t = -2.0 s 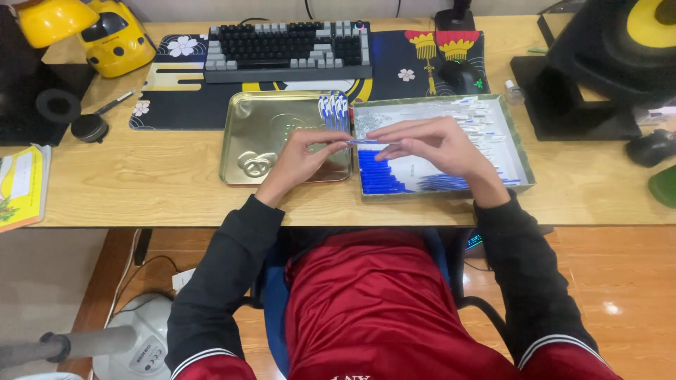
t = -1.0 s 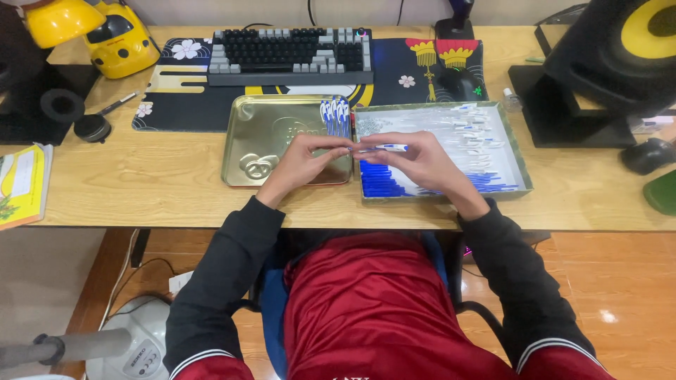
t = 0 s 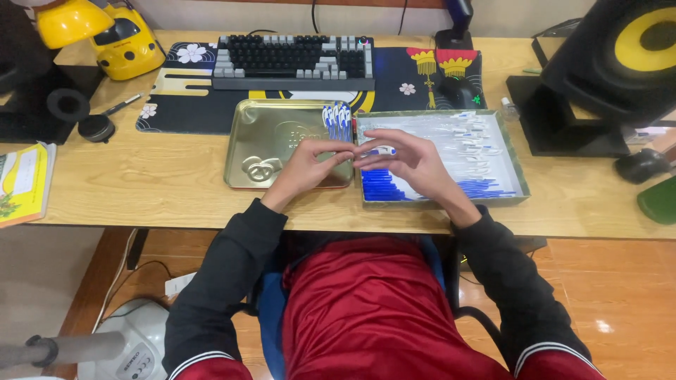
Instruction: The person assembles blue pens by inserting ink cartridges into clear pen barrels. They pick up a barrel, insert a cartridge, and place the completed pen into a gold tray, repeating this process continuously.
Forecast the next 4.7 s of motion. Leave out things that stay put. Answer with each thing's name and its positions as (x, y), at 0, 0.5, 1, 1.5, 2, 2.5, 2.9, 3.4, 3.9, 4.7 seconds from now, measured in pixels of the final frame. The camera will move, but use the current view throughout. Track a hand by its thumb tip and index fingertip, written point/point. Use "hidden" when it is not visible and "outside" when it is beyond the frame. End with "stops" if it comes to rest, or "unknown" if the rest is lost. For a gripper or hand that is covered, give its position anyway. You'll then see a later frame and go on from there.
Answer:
blue and white pen: (369, 152) (362, 111) (338, 99) (330, 102) (322, 117) (315, 121) stops
clear pen barrel with white clip: hidden hidden hidden hidden hidden hidden hidden (425, 142) (368, 160) (377, 124)
left hand: (353, 156)/(360, 149) (340, 140)/(345, 133) (326, 132)/(327, 127) (322, 134)/(323, 129) (332, 151)/(331, 132) (325, 147)/(327, 130) (328, 150)/(330, 131) (330, 140)/(337, 126) (356, 164)/(365, 155) (344, 142)/(354, 130)
right hand: (383, 163)/(363, 132) (382, 136)/(380, 98) (396, 128)/(389, 108) (418, 172)/(414, 169) (437, 180)/(437, 172) (435, 175)/(434, 168) (437, 172)/(435, 166) (411, 147)/(409, 145) (371, 167)/(363, 159) (414, 134)/(412, 149)

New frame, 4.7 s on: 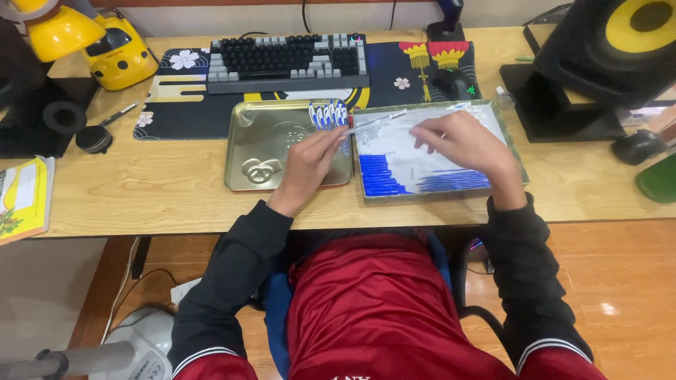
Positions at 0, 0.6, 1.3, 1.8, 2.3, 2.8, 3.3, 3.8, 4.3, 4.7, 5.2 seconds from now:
clear pen barrel with white clip: (375, 121) (381, 133) (380, 132) (380, 133) (380, 132) (379, 132) (380, 136) (377, 132) (378, 131) (377, 130) (376, 126)
left hand: (344, 141)/(353, 128) (348, 144)/(358, 135) (349, 145)/(358, 136) (348, 146)/(357, 136) (347, 146)/(356, 137) (347, 146)/(357, 141) (353, 156)/(362, 146) (350, 149)/(359, 142) stops
right hand: (413, 129)/(411, 144) (411, 178)/(413, 172) (421, 129)/(413, 122) (416, 134)/(409, 126) (415, 124)/(408, 118) (408, 128)/(403, 119) (405, 133)/(400, 121) (422, 184)/(419, 175) (421, 189)/(420, 182) (421, 190)/(420, 181) (424, 147)/(422, 136)

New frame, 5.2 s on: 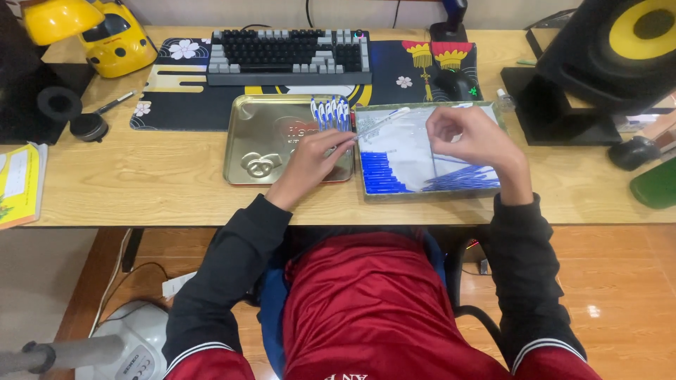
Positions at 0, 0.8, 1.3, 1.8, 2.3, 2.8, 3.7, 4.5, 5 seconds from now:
clear pen barrel with white clip: (379, 123) (379, 124) (379, 124) (379, 124) (379, 124) (378, 124) (378, 123) (381, 137) (379, 126)
blue ink cartridge: (433, 160) (421, 146) (420, 148) (423, 152) (425, 119) (427, 105) (450, 108) (421, 131) (394, 121)
right hand: (426, 146)/(424, 135) (415, 139)/(418, 129) (413, 138)/(412, 135) (416, 128)/(410, 127) (425, 123)/(427, 100) (435, 121)/(435, 91) (450, 109)/(445, 103) (425, 128)/(418, 125) (439, 93)/(420, 73)

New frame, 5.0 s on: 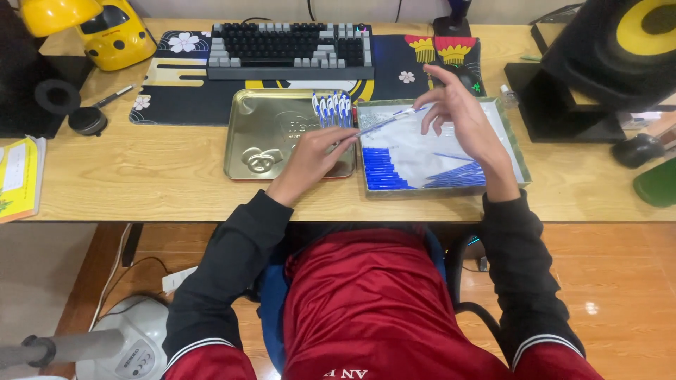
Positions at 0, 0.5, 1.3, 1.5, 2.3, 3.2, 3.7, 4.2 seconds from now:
short blue pen plunger: hidden hidden hidden hidden (409, 145) (407, 172) (401, 172) (424, 128)
right hand: (444, 90)/(424, 69) (396, 163)/(393, 157) (392, 167)/(390, 163) (392, 167)/(390, 163) (415, 142)/(410, 136) (407, 174)/(405, 169) (403, 180)/(406, 176) (430, 135)/(428, 128)

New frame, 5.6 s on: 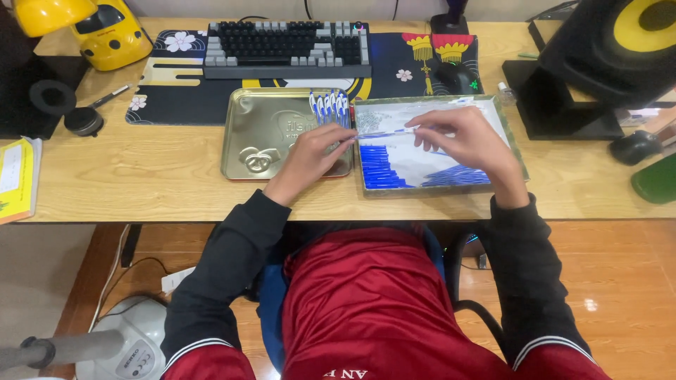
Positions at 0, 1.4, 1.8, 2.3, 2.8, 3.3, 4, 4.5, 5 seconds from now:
clear pen barrel with white clip: (381, 134) (380, 142) (337, 93) (317, 115) (320, 108) (325, 108) (316, 114) stops
short blue pen plunger: (412, 129) (403, 138) (351, 64) hidden hidden hidden hidden hidden hidden
clear pen barrel with white clip: hidden hidden hidden hidden hidden hidden hidden (440, 120) (409, 123)
left hand: (351, 144)/(360, 135) (354, 149)/(365, 140) (329, 123)/(329, 119) (336, 127)/(326, 142) (333, 132)/(330, 114) (334, 138)/(337, 117) (468, 350)/(553, 363) (405, 279)/(471, 275) (372, 168)/(399, 143)
right hand: (419, 132)/(407, 123) (394, 153)/(381, 135) (397, 137)/(390, 114) (399, 136)/(391, 126) (428, 130)/(428, 122) (444, 140)/(444, 132) (444, 135)/(441, 131) (440, 138)/(446, 130) (418, 128)/(415, 127)

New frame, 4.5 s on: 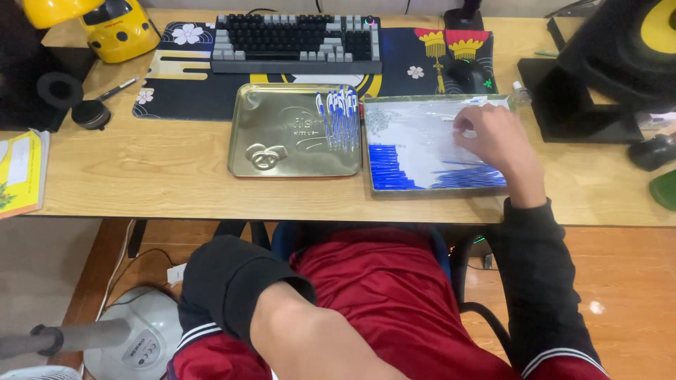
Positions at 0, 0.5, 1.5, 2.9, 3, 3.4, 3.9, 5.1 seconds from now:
clear pen barrel with white clip: (452, 119) (421, 124) (357, 110) (371, 122) stops
left hand: (420, 294)/(489, 291) (383, 171)/(412, 146) (330, 131)/(337, 124) (334, 135)/(345, 129) (335, 136)/(345, 128) (332, 138)/(346, 129) (338, 141)/(347, 133) (338, 139)/(348, 131)
right hand: (451, 138)/(458, 130) (431, 128)/(428, 127) (426, 161)/(423, 153) (411, 116)/(407, 108) (410, 118)/(405, 110) (406, 126)/(400, 115) (401, 135)/(393, 119) (435, 190)/(431, 184)

